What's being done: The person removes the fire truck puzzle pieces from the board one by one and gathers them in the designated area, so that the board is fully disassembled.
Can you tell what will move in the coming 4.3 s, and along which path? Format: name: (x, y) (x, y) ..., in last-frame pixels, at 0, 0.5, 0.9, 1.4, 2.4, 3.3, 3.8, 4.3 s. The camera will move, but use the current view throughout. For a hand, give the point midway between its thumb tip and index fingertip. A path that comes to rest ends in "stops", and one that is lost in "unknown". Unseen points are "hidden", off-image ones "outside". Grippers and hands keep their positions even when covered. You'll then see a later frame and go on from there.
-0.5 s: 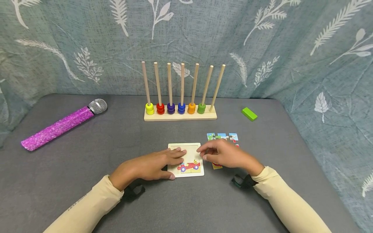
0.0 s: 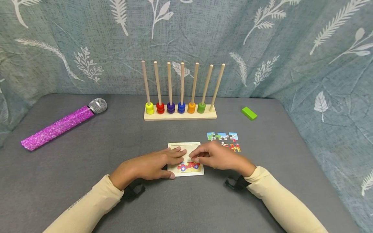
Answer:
puzzle piece with red truck body and wheel: (184, 168) (184, 168) (184, 168) (184, 168) (184, 168) (185, 169) (191, 167) (203, 164)
right hand: (186, 158) (183, 159) (183, 159) (182, 162) (180, 162) (180, 167) (185, 162) (195, 158)

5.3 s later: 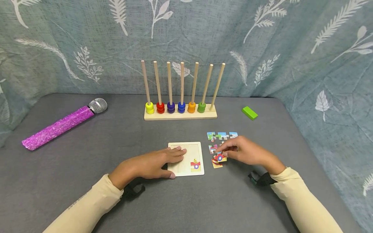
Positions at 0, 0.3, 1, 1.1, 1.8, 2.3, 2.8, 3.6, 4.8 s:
puzzle piece with red truck body and wheel: (220, 158) (225, 159) (228, 161) stops
right hand: (212, 153) (215, 154) (219, 155) (219, 155) (220, 155) (214, 152) (207, 153) (194, 155) (189, 157)

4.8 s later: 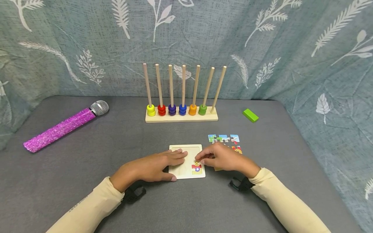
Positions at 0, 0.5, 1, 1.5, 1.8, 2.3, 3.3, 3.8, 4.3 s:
corner puzzle piece with wheel and yellow hose: (197, 168) (197, 168) (197, 168) (197, 169) (201, 167) (208, 165) (229, 159) (239, 159) hidden
right hand: (191, 159) (190, 158) (188, 163) (187, 164) (192, 162) (198, 159) (217, 153) (228, 153) unknown

